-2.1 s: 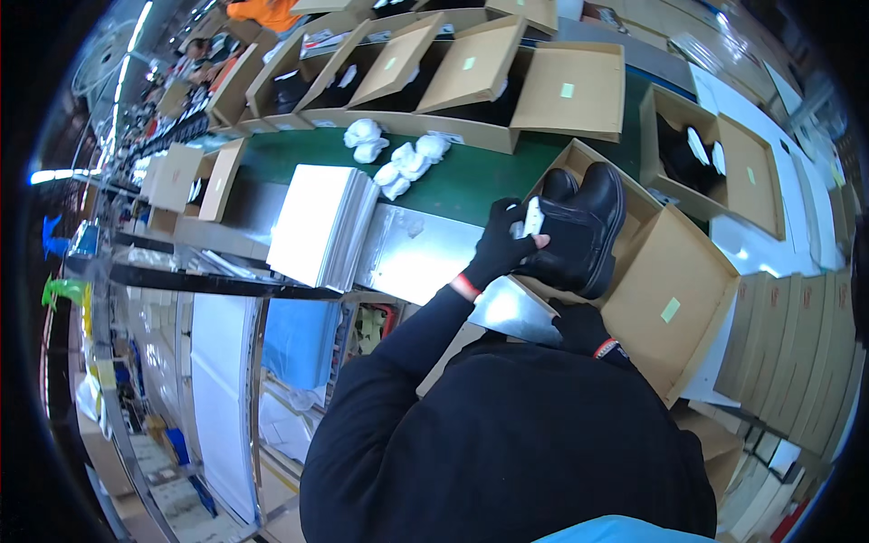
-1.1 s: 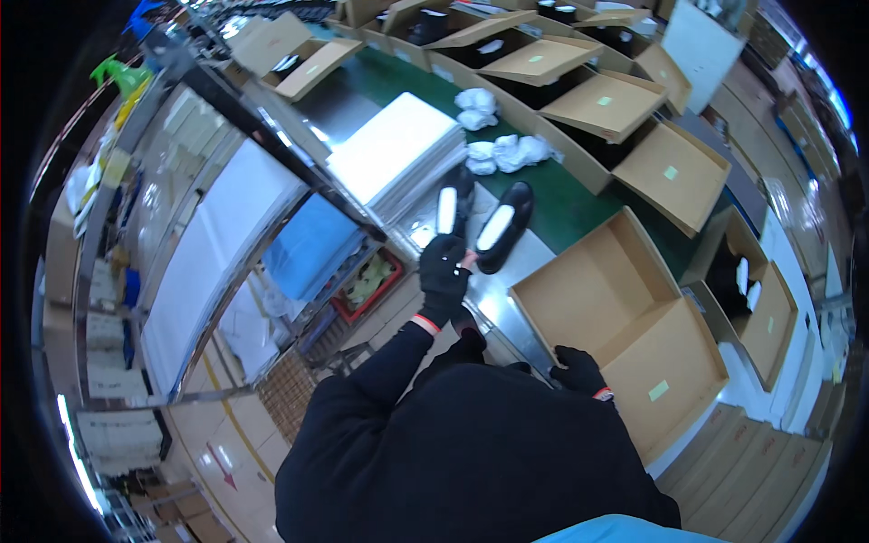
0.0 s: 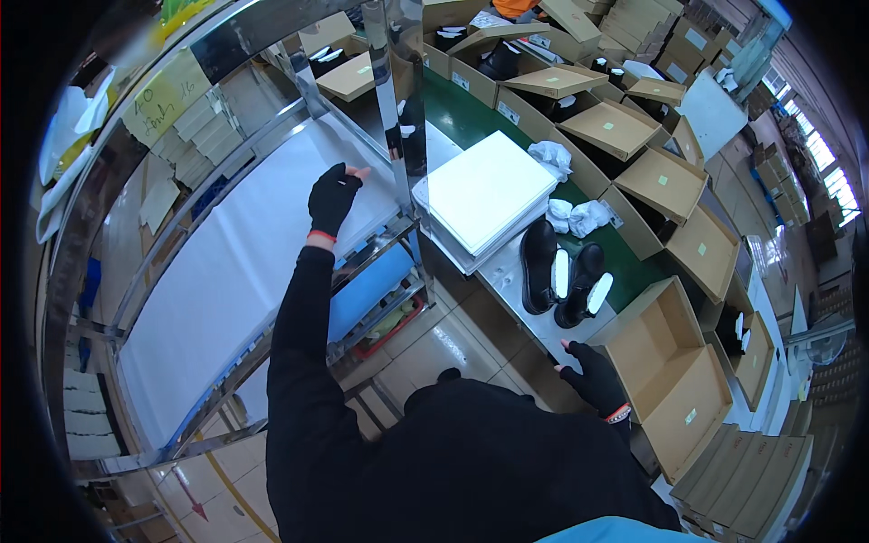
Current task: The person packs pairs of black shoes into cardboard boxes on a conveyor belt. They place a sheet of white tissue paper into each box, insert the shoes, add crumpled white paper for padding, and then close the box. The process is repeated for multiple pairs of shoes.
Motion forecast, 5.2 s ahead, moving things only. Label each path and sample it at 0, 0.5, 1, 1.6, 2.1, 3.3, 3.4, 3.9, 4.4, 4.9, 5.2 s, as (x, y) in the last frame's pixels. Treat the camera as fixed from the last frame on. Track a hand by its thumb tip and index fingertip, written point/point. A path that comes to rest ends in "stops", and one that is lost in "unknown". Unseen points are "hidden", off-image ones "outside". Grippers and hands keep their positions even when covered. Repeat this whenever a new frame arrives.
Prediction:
large white tissue paper sheet: (244, 271) (252, 266) (240, 280) (240, 269) (290, 255) (403, 309) (406, 310) (460, 296) (633, 342) (671, 379) (665, 376)
left hand: (367, 174)/(355, 176) (348, 170)/(343, 165) (304, 196)/(297, 195) (306, 194)/(300, 198) (386, 258)/(386, 246) (229, 267)/(218, 260) (229, 261)/(218, 252) (211, 250)/(204, 245) (476, 188)/(469, 176) (666, 262)/(667, 255) (654, 257)/(658, 241)

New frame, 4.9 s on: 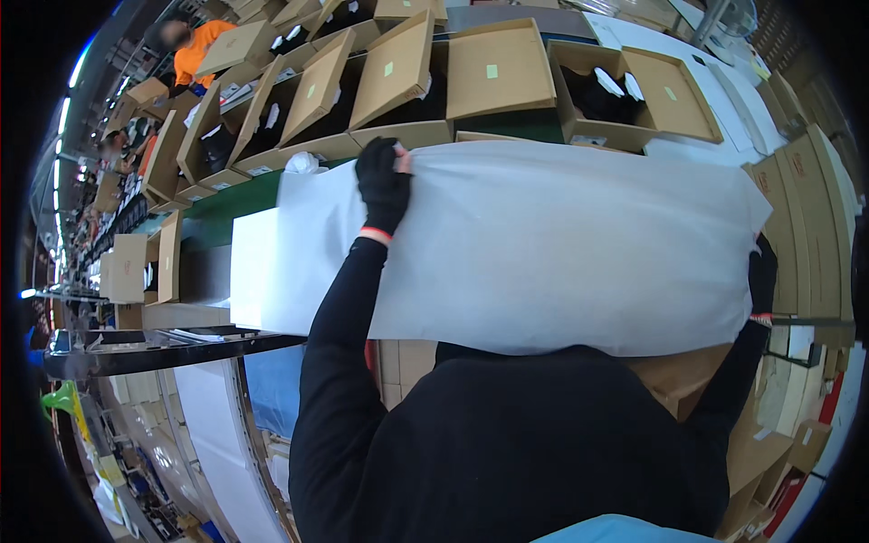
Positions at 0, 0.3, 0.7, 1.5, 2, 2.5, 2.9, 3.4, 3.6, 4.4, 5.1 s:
black ankle boot: (341, 265) (341, 265) (341, 265) (341, 265) (341, 265) (341, 265) (342, 253) (339, 272) (287, 301) (547, 227) (548, 209)
large white tissue paper sheet: (543, 244) (551, 234) (589, 225) (546, 224) (553, 228) (550, 242) (558, 236) (548, 238) (543, 247) (599, 246) (603, 257)
left hand: (409, 156)/(401, 151) (423, 147)/(409, 132) (379, 193)/(369, 180) (475, 277)/(470, 228) (476, 274)/(466, 253) (497, 282)/(488, 262) (392, 279)/(377, 256) (329, 292)/(327, 302) (222, 298)/(240, 289) (502, 260)/(490, 225) (501, 281)/(507, 240)
right hand: (756, 255)/(758, 235) (765, 264)/(770, 246) (761, 263)/(776, 241) (579, 254)/(557, 192) (593, 237)/(595, 182) (571, 276)/(558, 214) (561, 277)/(558, 220) (553, 277)/(554, 219) (536, 239)/(533, 209) (569, 212)/(553, 223) (562, 209)/(549, 209)

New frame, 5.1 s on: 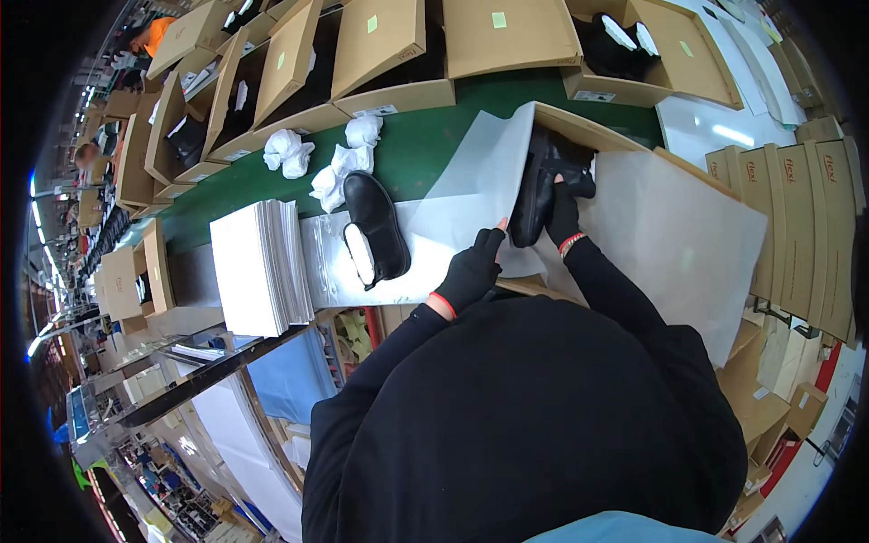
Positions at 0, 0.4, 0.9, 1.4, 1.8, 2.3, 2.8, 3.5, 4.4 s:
black ankle boot: (546, 179) (546, 194) (546, 194) (546, 194) (546, 194) (528, 194) (540, 193) hidden hidden
large white tissue paper sheet: (608, 231) (599, 243) (599, 243) (599, 243) (599, 243) (599, 243) (603, 229) (601, 232) (618, 253)
crumpled white paper wad: (352, 162) (352, 162) (355, 160) (494, 254) (535, 296) (518, 285) (505, 278) hidden hidden
left hand: (497, 265)/(501, 220) (445, 219)/(446, 198) (355, 160)/(344, 141) (485, 266)/(482, 228) (532, 314)/(532, 260) (508, 279)/(525, 262) (447, 245)/(423, 223) (551, 310)/(560, 298) (220, 282)/(181, 260)
right hand: (561, 176)/(546, 173) (521, 274)/(517, 278) (501, 289)/(520, 270) (502, 272)/(506, 230) (545, 293)/(539, 261) (552, 211)/(533, 178) (547, 256)/(546, 219) (466, 369)/(435, 333) (556, 315)/(551, 265)

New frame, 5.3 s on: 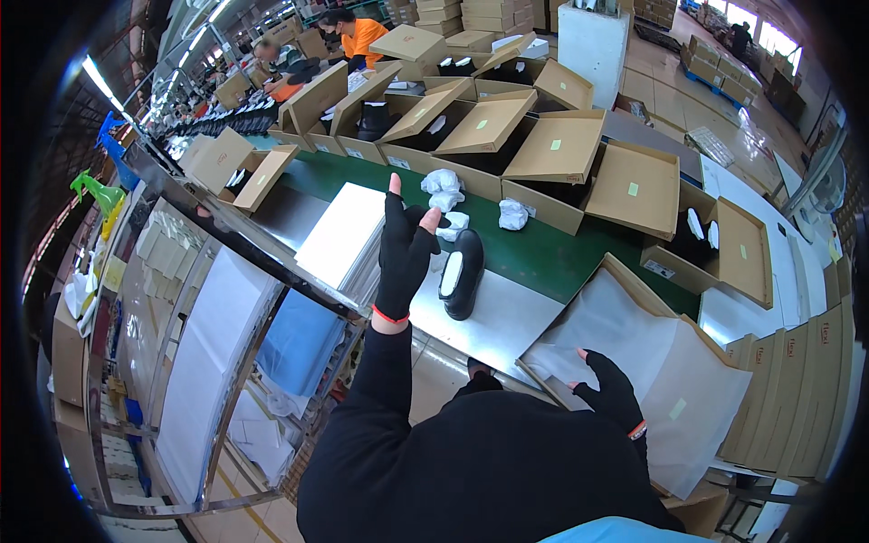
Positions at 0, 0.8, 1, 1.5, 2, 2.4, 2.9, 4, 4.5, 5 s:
large white tissue paper sheet: (635, 369) (638, 369) (636, 368) (600, 341) stops
stiff white divider sheet: (338, 238) (338, 238) (338, 238) (338, 238) (338, 238) (338, 238) (338, 238) (355, 199) (404, 201) (537, 302)
left hand: (434, 213)/(396, 176) (425, 219)/(413, 193) (413, 210)/(417, 217) (381, 187)/(382, 199) (341, 170)/(310, 138) (334, 185)/(298, 144) (360, 184)/(363, 186) (324, 199)/(327, 205) (367, 196)/(374, 190) (517, 281)/(520, 259)
right hand: (572, 387)/(585, 351) (568, 388)/(580, 353) (567, 387)/(579, 353) (523, 356)/(535, 322) (474, 337)/(486, 303) (458, 337)/(473, 304) (481, 330)/(501, 305) (494, 311)/(516, 293) (577, 353)/(609, 338) (591, 388)/(624, 378)

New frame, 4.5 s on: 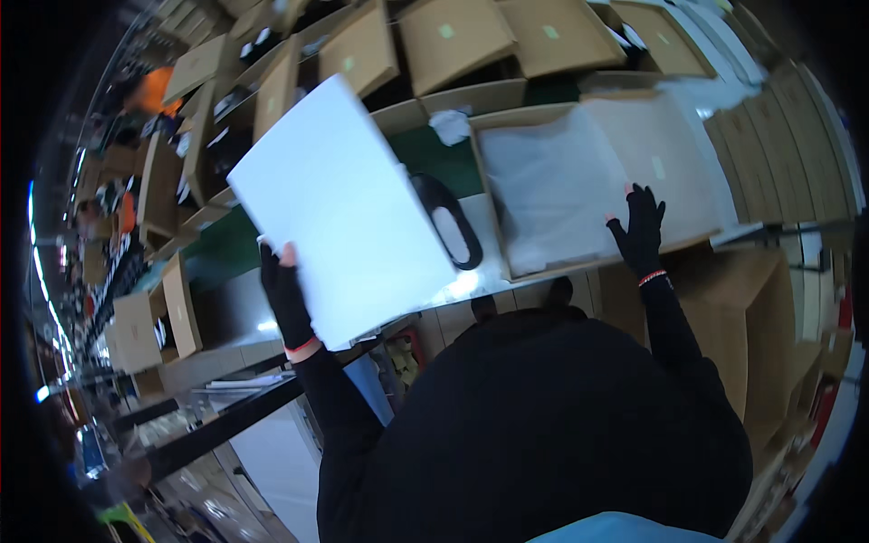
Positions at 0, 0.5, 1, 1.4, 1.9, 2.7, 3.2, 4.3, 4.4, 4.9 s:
black ankle boot: (448, 224) (448, 224) (456, 213) (432, 233) (577, 221) (592, 204) (592, 204) (592, 204) (592, 204) hidden
cardboard shoe box with hinged lid: (591, 179) (591, 179) (587, 201) (577, 199) (581, 200) (589, 193) (589, 193) (565, 219) (581, 209) (595, 193)
large white tissue paper sheet: (591, 183) (591, 183) (591, 183) (591, 183) (591, 183) (591, 183) (591, 183) (616, 223) (620, 221) (566, 195)
stiff white divider sheet: (342, 210) (548, 201) (552, 174) (552, 174) (552, 174) (552, 174) (552, 174) (552, 174) (552, 174) hidden
crumpled white paper wad: (394, 185) (394, 185) (394, 185) (394, 185) (394, 185) (405, 178) (569, 230) (585, 149) (585, 149) hidden
left hand: (297, 243)/(294, 227) (511, 194)/(496, 170) (490, 219)/(448, 189) (428, 238)/(395, 229) (559, 227)/(535, 209) (413, 201)/(401, 180) (558, 249)/(552, 217) (555, 155)/(555, 130) (509, 183)/(497, 150) (513, 218)/(536, 189)
right hand: (610, 219)/(630, 188) (645, 242)/(665, 215) (631, 260)/(648, 222) (635, 265)/(651, 230) (639, 267)/(654, 235) (634, 238)/(651, 212) (566, 263)/(589, 196) (649, 262)/(656, 265) (657, 260)/(661, 257) (545, 256)/(536, 248)

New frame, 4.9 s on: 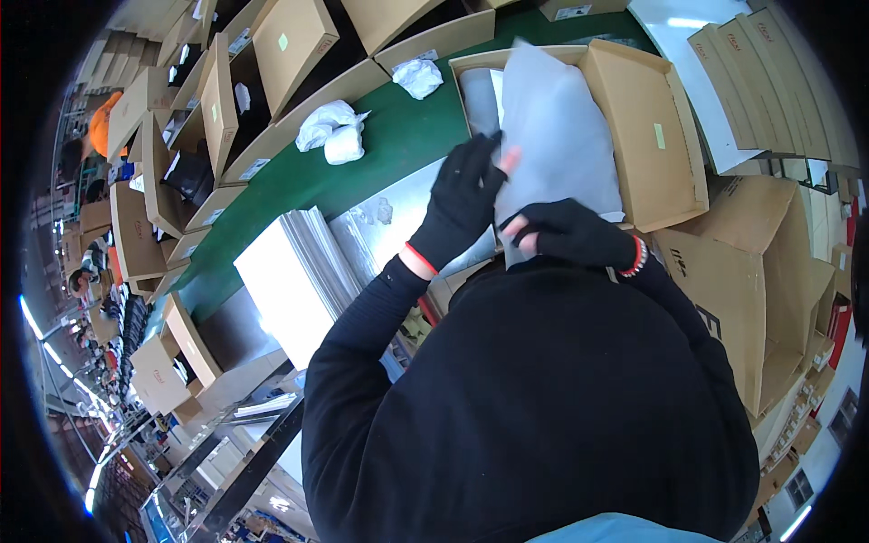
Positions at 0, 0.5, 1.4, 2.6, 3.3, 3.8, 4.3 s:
cardboard shoe box with hinged lid: (587, 143) (587, 143) (612, 133) (808, 164) (782, 111) (783, 87) (775, 73)
large white tissue paper sheet: (550, 143) (531, 146) (538, 143) hidden hidden hidden hidden
left hand: (493, 183)/(513, 148) (494, 239)/(502, 224) (493, 211)/(481, 182) (701, 95)/(692, 103) (734, 82)/(723, 87) (741, 92)/(732, 81) (565, 97)/(564, 66)
right hand: (537, 225)/(526, 216) (522, 171)/(512, 137) (705, 185)/(716, 174) (747, 213)/(746, 183) (768, 211)/(768, 193) (766, 211)/(771, 193) (718, 167)/(714, 133)

